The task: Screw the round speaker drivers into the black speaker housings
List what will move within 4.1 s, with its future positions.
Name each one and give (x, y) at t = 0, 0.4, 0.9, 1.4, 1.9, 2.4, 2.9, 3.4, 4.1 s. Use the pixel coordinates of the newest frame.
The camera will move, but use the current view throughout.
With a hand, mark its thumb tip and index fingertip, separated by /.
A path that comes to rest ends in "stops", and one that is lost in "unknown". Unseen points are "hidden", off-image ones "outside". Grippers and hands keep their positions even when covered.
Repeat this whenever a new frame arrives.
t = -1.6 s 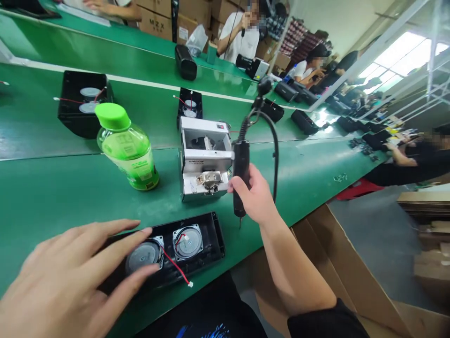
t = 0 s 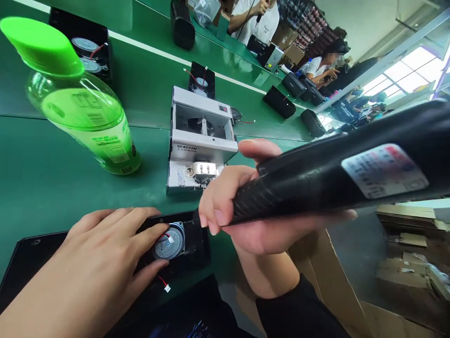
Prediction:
black electric screwdriver: hidden (287, 161) (268, 173) (228, 209) hidden (307, 82) hidden hidden hidden
black speaker housing with two drivers: (112, 263) (112, 264) (112, 266) (124, 255) (120, 258) (121, 256) (123, 255) (128, 253) (130, 250)

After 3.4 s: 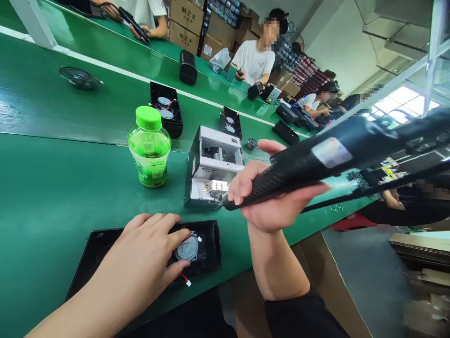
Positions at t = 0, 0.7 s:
black electric screwdriver: (309, 162) (321, 169)
right hand: (347, 172)/(260, 145) (377, 175)/(273, 150)

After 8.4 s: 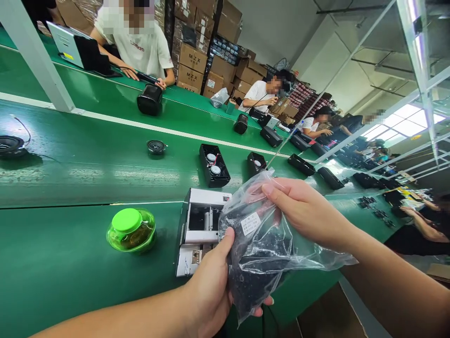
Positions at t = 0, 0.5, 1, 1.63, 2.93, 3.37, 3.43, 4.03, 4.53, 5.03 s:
black electric screwdriver: hidden hidden hidden (241, 205) (241, 205) (243, 214) (243, 211) (313, 248) (287, 261) outside
clear plastic bag of black screws: (260, 249) (260, 251) (270, 261) (286, 283) outside outside outside outside stops
right hand: (253, 183)/(248, 205) (256, 185)/(246, 206) (274, 198)/(251, 209) (305, 215)/(270, 220) (215, 333)/(194, 271) (234, 230)/(242, 215) (233, 223)/(237, 213) (348, 275)/(288, 221) (310, 318)/(234, 252) unknown

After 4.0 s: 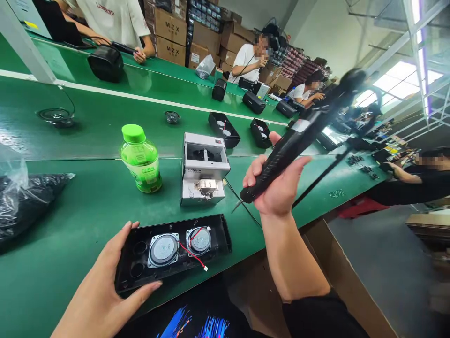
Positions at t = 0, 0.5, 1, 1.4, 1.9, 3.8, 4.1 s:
black electric screwdriver: (285, 153) (259, 148) (259, 175) (227, 187) (221, 189) (246, 139) (250, 215)
left hand: (151, 274)/(121, 225) (158, 275)/(139, 228) (158, 275)/(143, 228) (161, 278)/(144, 228) (162, 279)/(144, 228) (155, 276)/(139, 232) (160, 279)/(144, 228)
right hand: (300, 144)/(265, 137) (268, 158)/(220, 148) (262, 168)/(227, 160) (221, 189)/(195, 180) (204, 186)/(193, 184) (256, 128)/(218, 137) (244, 196)/(228, 193)

